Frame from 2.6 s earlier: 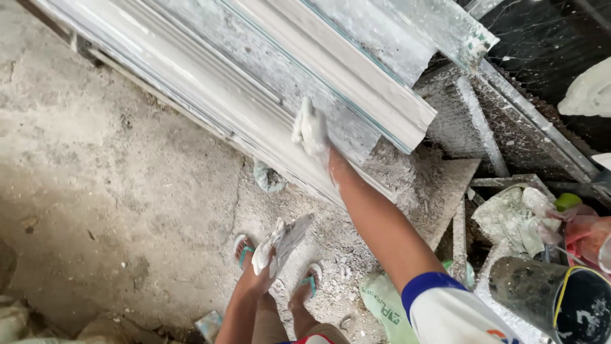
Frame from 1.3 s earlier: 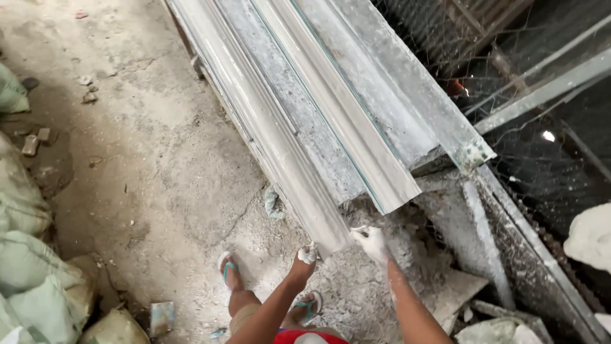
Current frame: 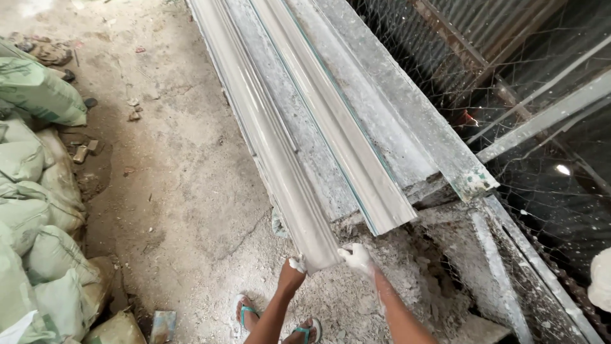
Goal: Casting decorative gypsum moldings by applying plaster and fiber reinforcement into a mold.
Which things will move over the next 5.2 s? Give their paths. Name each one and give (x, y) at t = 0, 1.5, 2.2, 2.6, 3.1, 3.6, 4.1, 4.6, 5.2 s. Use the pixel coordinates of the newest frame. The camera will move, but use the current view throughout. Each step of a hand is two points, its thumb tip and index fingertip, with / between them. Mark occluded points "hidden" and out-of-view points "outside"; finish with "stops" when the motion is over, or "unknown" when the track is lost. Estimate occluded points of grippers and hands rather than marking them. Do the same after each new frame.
long gray-edged plaster mold: (263, 134) (245, 122) (245, 122) hidden hidden hidden hidden hidden hidden
long teal-edged plaster mold: (327, 115) (322, 106) (361, 166) hidden hidden hidden hidden hidden hidden
left hand: (305, 260)/(301, 265) (360, 229)/(358, 230) (319, 303)/(332, 290) outside outside outside outside unknown
right hand: (344, 254)/(342, 250) (399, 208)/(397, 211) outside outside outside unknown

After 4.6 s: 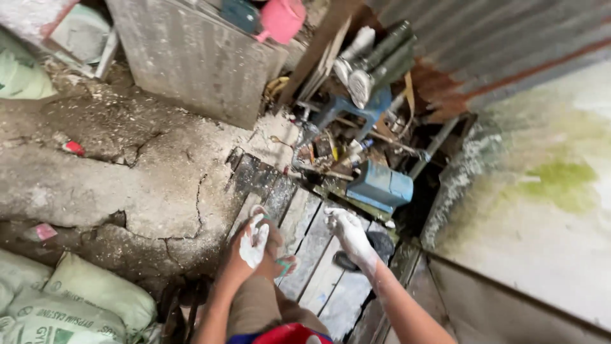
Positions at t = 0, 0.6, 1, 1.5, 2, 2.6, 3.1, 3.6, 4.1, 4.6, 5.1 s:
left hand: (262, 232)/(262, 217) (269, 151)/(265, 146) (276, 157)/(271, 153) (278, 131)/(283, 130) (281, 127)/(285, 128) (294, 129)/(276, 129) (280, 120)/(284, 122) (281, 137)/(270, 134) (265, 125)/(249, 126) (312, 143)/(311, 147) (193, 199)/(192, 207)
right hand: (336, 215)/(326, 214) (303, 164)/(303, 166) (260, 136)/(265, 135) (270, 138)/(269, 140) (275, 127)/(275, 132) (261, 123)/(262, 126) (276, 133)/(276, 133) (264, 122)/(263, 128) (268, 131)/(265, 132) (268, 144)/(267, 149) (229, 151)/(237, 148)

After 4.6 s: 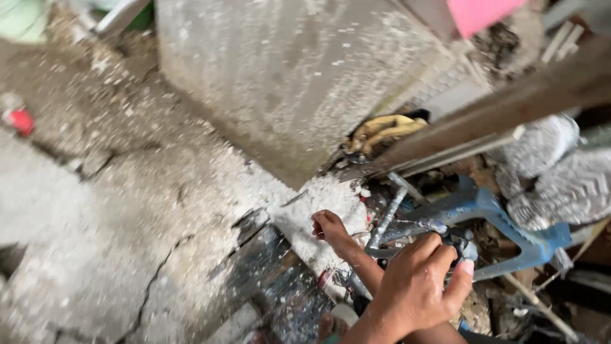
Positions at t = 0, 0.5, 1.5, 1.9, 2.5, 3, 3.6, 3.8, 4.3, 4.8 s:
left hand: (463, 264)/(446, 269) outside unknown
right hand: (317, 213)/(312, 220) (240, 203)/(265, 205) unknown

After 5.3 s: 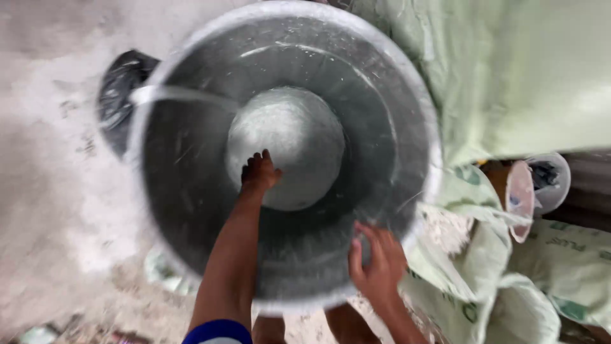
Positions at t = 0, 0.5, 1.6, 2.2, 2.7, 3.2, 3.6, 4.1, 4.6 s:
bundle of white fiberglass strands: (282, 148) (284, 155) (306, 160) (286, 149) (287, 143) (282, 155) (285, 155) (268, 189) (260, 194)
left hand: (280, 168)/(263, 149) (289, 190)/(300, 163) (254, 192)/(260, 150) (258, 185)/(259, 146) (284, 179)/(280, 147) (239, 161)/(248, 133) (250, 172)/(245, 136) (255, 187)/(236, 150) (244, 187)/(229, 147)
right hand: (358, 237)/(360, 224) (364, 259)/(365, 245) (346, 235)/(349, 232) (333, 226)/(338, 227) (333, 224)/(342, 227) (329, 225)/(336, 220) (333, 225)/(336, 215) (334, 228)/(337, 229) (334, 228)/(336, 227)

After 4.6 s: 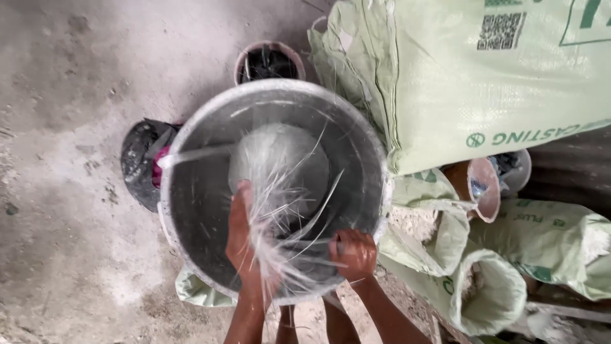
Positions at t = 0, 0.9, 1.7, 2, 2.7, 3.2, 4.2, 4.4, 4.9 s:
bundle of white fiberglass strands: (272, 222) (286, 200) (286, 168) (282, 161) (297, 182) (331, 224) (403, 175) (417, 110) hidden
left hand: (259, 218)/(244, 190) (286, 188)/(269, 162) (299, 176)/(296, 163) (273, 163)/(272, 157) (295, 193)/(294, 177) (326, 220)/(337, 199) (435, 267)/(406, 178) (415, 215)/(404, 177) (294, 188)/(273, 172)

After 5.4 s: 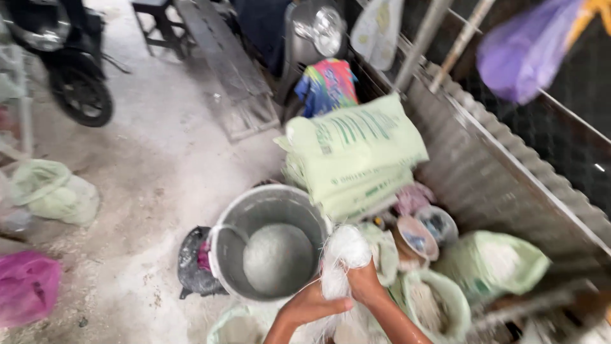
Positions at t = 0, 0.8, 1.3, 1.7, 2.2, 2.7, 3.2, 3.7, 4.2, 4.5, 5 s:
bundle of white fiberglass strands: (341, 263) outside hidden outside outside outside outside hidden hidden outside outside
left hand: (346, 303)/(344, 266) outside outside outside outside outside outside outside outside outside outside
right hand: (343, 262)/(341, 244) outside unknown

